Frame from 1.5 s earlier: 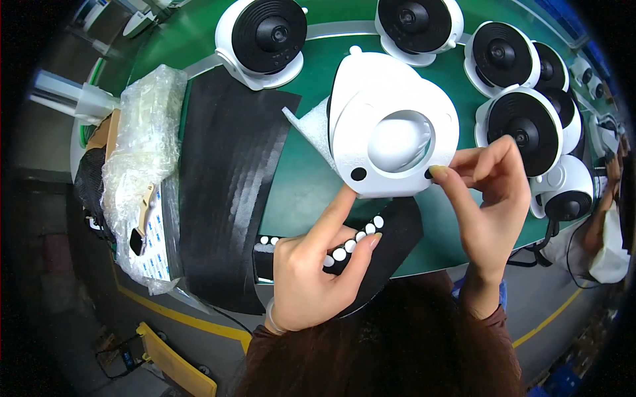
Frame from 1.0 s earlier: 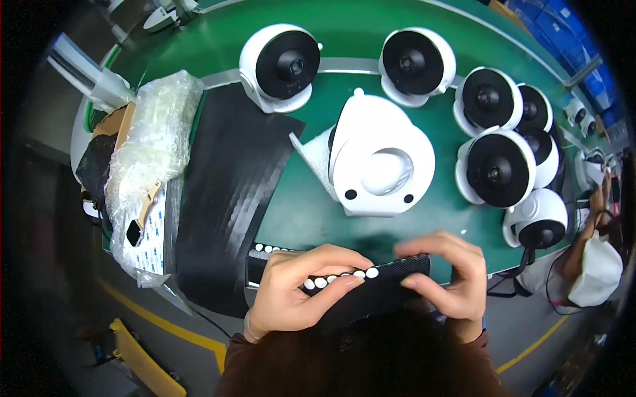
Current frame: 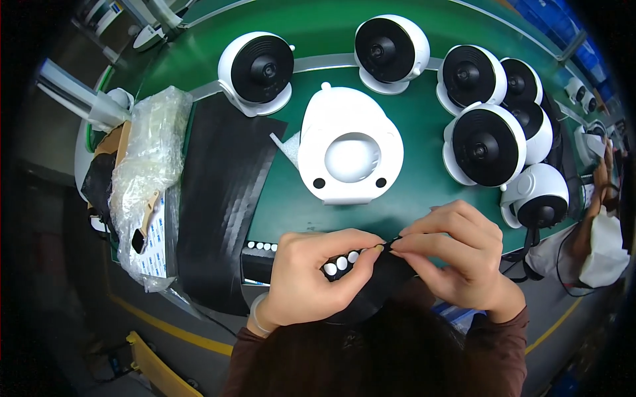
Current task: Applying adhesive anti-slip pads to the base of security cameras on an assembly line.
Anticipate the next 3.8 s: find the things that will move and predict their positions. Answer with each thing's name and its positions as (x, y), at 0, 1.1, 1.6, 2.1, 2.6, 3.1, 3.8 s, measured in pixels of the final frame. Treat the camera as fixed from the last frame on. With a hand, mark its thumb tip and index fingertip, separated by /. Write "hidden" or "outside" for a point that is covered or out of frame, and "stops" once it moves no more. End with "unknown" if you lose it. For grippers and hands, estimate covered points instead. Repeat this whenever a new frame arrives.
long black sheet of adhesive pads: (376, 281) (368, 274) (360, 251) (360, 252) (362, 260) (375, 272) (382, 267)
small round black pad: hidden (379, 242) (403, 145) (396, 144) (402, 140) (391, 142) (391, 142)
left hand: (372, 254)/(376, 244) (366, 248)/(368, 241) (344, 243)/(305, 189) (349, 240)/(295, 170) (342, 255)/(307, 186) (377, 257)/(380, 243) (380, 249)/(382, 245)
right hand: (406, 251)/(405, 239) (395, 243)/(398, 234) (411, 140)/(411, 135) (405, 143)/(409, 142) (418, 125)/(431, 106) (412, 252)/(411, 240) (415, 244)/(415, 235)

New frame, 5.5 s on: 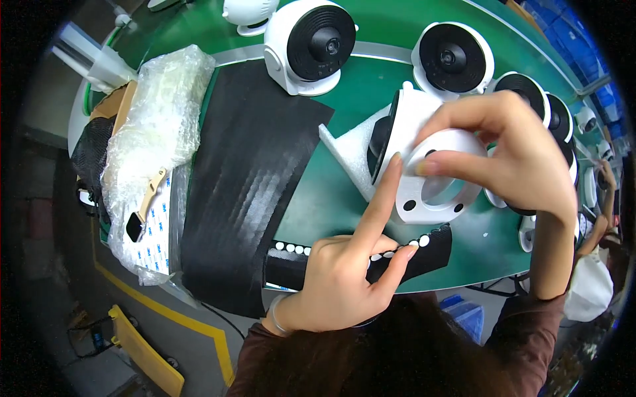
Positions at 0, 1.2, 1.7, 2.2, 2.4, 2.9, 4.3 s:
white round camera with black face: (422, 154) outside outside outside (560, 89) stops
white round camera with black face: (310, 46) (310, 46) (310, 46) (310, 46) (310, 46) (311, 54) (425, 166)
long black sheet of adhesive pads: (388, 264) (390, 268) (387, 270) (389, 267) (394, 266) (375, 257) (374, 263)
left hand: (404, 252)/(387, 171) (396, 267)/(400, 222) (397, 265)/(404, 226) (388, 265)/(396, 238) (394, 258)/(404, 234) (388, 230)/(394, 214) (385, 240)/(349, 168)
right hand: (434, 157)/(441, 140) (418, 26)/(421, 24) outside (451, 25)/outside outside (344, 60)/outside (439, 210)/(426, 87)

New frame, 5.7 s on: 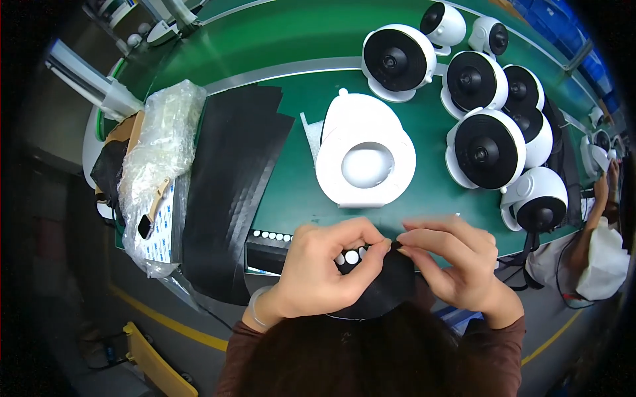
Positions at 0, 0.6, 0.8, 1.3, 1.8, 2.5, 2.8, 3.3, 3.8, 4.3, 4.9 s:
long black sheet of adhesive pads: (378, 281) (371, 280) (339, 260) (347, 262) (348, 261) (354, 259) (352, 259) (337, 262) (363, 279) (374, 281) (372, 278)
small round black pad: (396, 244) (367, 219) (358, 211) (335, 191) (331, 191) (341, 198) (336, 195) stops
left hand: (380, 249)/(376, 250) (364, 248)/(358, 250) (340, 243)/(315, 205) (354, 241)/(338, 194) (352, 239)/(338, 192) (357, 236)/(348, 198) (354, 237)/(344, 196) (336, 243)/(329, 220) (365, 257)/(363, 250) (373, 257)/(370, 250) (373, 255)/(370, 248)
right hand: (409, 248)/(408, 236) (407, 249)/(411, 240) (408, 205)/(408, 198) (364, 192)/(364, 186) (362, 193)/(363, 188) (371, 196)/(372, 192) (366, 199)/(367, 193) (399, 182)/(408, 151) (394, 252)/(398, 242) (404, 250)/(407, 239) (401, 248)/(405, 237)

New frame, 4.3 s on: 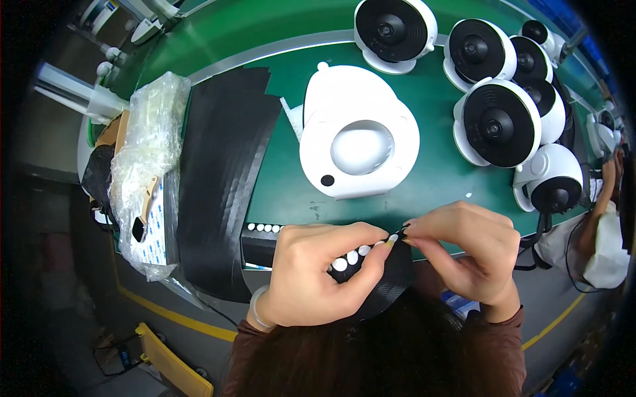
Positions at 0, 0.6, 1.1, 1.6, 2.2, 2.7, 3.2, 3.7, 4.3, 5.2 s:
long black sheet of adhesive pads: (383, 276) (381, 272) (349, 250) (357, 247) (358, 249) (401, 256) (363, 225) (332, 248) (349, 280) (352, 283)
small round black pad: hidden (400, 230) (410, 175) (397, 174) (403, 174) (395, 172) stops
left hand: (381, 248)/(378, 240) (381, 246)/(378, 238) (345, 234)/(311, 189) (349, 230)/(324, 183) (352, 232)/(327, 183) (386, 279)/(387, 216) (330, 257)/(314, 205) (296, 261)/(275, 240) (317, 274)/(328, 255) (312, 264)/(329, 242)
right hand: (416, 239)/(419, 228) (412, 236)/(417, 224) (418, 179)/(421, 169) (411, 178)/(416, 171) (422, 166)/(439, 143) (486, 232)/(495, 223) (387, 243)/(385, 214) (334, 275)/(316, 225) (373, 286)/(375, 266) (356, 271)/(340, 255)

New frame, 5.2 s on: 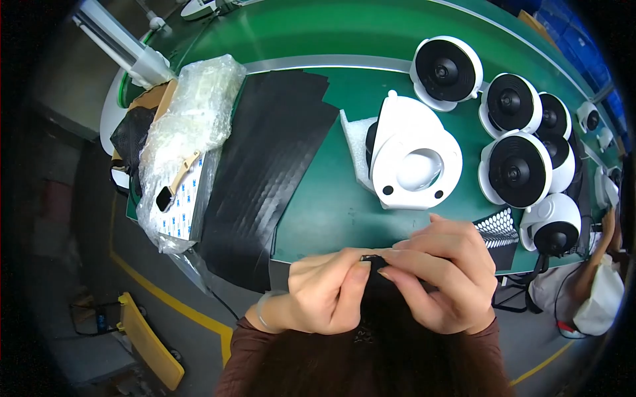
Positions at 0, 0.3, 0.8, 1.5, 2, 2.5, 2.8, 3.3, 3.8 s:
long black sheet of adhesive pads: (393, 278) (392, 284) (421, 276) (425, 249) (424, 248) (421, 246) (423, 245) (405, 254) (424, 261)
small round black pad: hidden hidden (385, 265) (410, 151) (406, 154) (404, 155) (404, 150) (398, 153) (398, 153)
left hand: (358, 259)/(377, 242) (365, 266)/(392, 246) (373, 269)/(393, 251) (369, 234)/(382, 231) (371, 231)/(382, 228) (370, 233)/(382, 226) (371, 231)/(377, 232) (354, 236)/(368, 232) (378, 242)/(380, 230)
right hand: (395, 269)/(394, 251) (399, 275)/(397, 259) (401, 269)/(412, 255) (430, 151)/(434, 147) (424, 152)/(425, 145) (424, 153)/(423, 146) (423, 151)/(428, 145) (397, 261)/(405, 230) (411, 253)/(416, 239)

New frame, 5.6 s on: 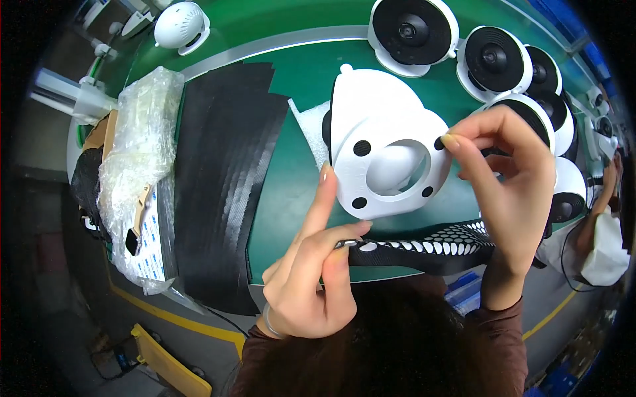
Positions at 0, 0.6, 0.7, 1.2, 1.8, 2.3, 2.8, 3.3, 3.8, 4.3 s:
white round camera with black face: (386, 142) (418, 142) (404, 98) outside outside stops
white round camera with black face: (182, 27) (182, 27) (182, 27) (182, 27) outside (229, 7) (379, 151) (370, 158) stops
long black sheet of adhesive pads: (427, 252) (407, 275) (395, 267) (376, 252) (375, 245) (393, 249) (425, 268) (427, 292) (406, 321) (389, 316)
left hand: (323, 246)/(347, 231) (284, 248)/(296, 243) (281, 244)/(292, 233) (317, 227)/(326, 209) (322, 226)/(333, 218) (324, 224)/(326, 216) (324, 239)/(330, 234) (327, 274)/(327, 271) (344, 305)/(341, 304) (341, 299)/(336, 298)
right hand: (452, 142)/(464, 129) (415, 110)/(401, 103) (367, 15)/(363, 24) (321, 8)/(323, 8) (249, 21)/outside (224, 4)/outside (350, 98)/(370, 87) (419, 296)/(431, 246) (385, 310)/(384, 306) (377, 301)/(378, 295)

